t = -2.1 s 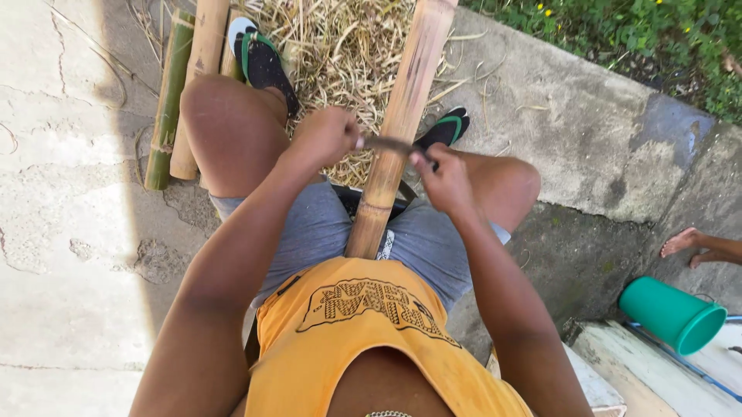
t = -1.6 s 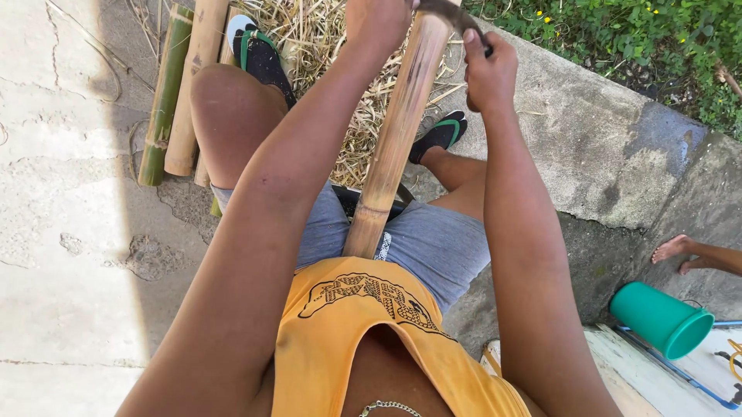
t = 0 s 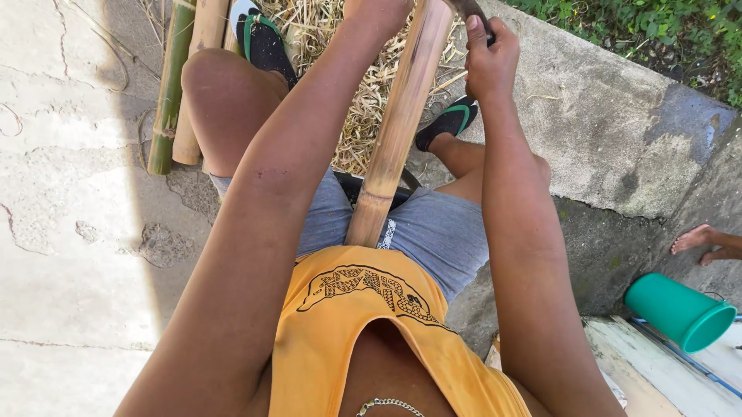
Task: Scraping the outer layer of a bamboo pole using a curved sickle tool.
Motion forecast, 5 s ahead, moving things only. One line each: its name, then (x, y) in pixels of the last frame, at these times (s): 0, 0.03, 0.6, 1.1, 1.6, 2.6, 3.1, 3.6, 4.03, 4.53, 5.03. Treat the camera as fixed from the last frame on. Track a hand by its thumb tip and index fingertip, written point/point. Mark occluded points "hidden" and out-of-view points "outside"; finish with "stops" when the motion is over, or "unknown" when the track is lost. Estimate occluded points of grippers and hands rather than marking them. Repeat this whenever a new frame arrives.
curved sickle: (473, 12) (473, 12) (415, 154) (449, 56) (411, 165) (497, 137) (438, 119) (494, 8) (454, 41) (404, 175) outside
right hand: (471, 20)/(472, 47) (471, 21)/(473, 48) (424, 164)/(433, 177) (457, 75)/(455, 95) (423, 173)/(425, 184) (498, 158)/(471, 168) (447, 131)/(442, 149) outside/(481, 26) (457, 55)/(465, 81) (414, 177)/(415, 188) (468, 3)/(477, 28)

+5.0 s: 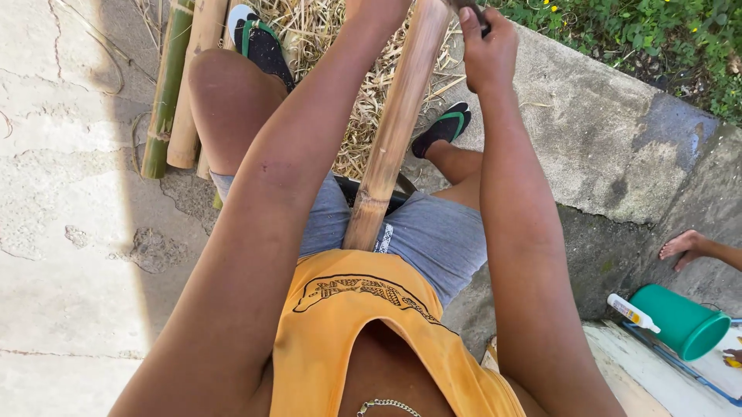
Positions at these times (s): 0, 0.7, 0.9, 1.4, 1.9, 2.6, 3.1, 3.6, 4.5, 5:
curved sickle: (473, 9) (437, 82) (419, 137) (448, 49) (421, 135) (517, 143) (435, 112) (442, 35) (555, 200) (560, 169)
scraped tan bamboo pole: (397, 122) (397, 122) (397, 122) (397, 122) (397, 122) (396, 126) (404, 127) (400, 119) (375, 136) (80, 94)
left hand: outside/(396, 2) (399, 59)/(390, 64) (380, 119)/(373, 123) (418, 27)/(406, 25) (388, 117)/(375, 119) (394, 149)/(388, 143) (409, 160)/(379, 144) unknown
right hand: (463, 13)/(472, 37) (441, 94)/(456, 117) (425, 150)/(437, 163) (454, 71)/(452, 92) (426, 146)/(431, 159) (515, 169)/(490, 179) (452, 133)/(446, 151) (452, 48)/(457, 74) (552, 212)/(522, 218) (552, 189)/(530, 198)

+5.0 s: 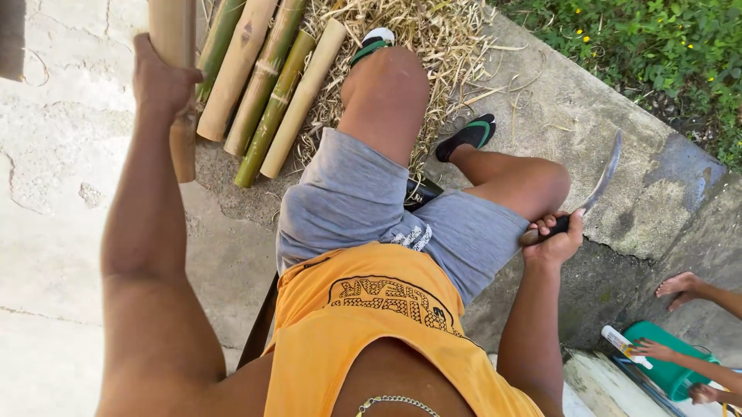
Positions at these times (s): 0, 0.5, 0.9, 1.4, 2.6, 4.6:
curved sickle: (596, 195) (586, 172) (600, 190) (613, 176) (595, 176) outside
scraped tan bamboo pole: (173, 52) (267, 51) (307, 55) stops
green bamboo pole with tan streaks: (264, 72) (264, 72) (261, 66) (267, 53) (372, 124) (445, 108)
left hand: (211, 75)/(164, 43) (266, 97)/(243, 72) (254, 91)/(234, 74) (264, 78)/(238, 66) (376, 103)/(412, 129) outside
right hand: (586, 213)/(563, 219) (577, 193)/(553, 201) (591, 206)/(567, 215) (600, 196)/(575, 206) (588, 190)/(564, 200) outside/(546, 22)

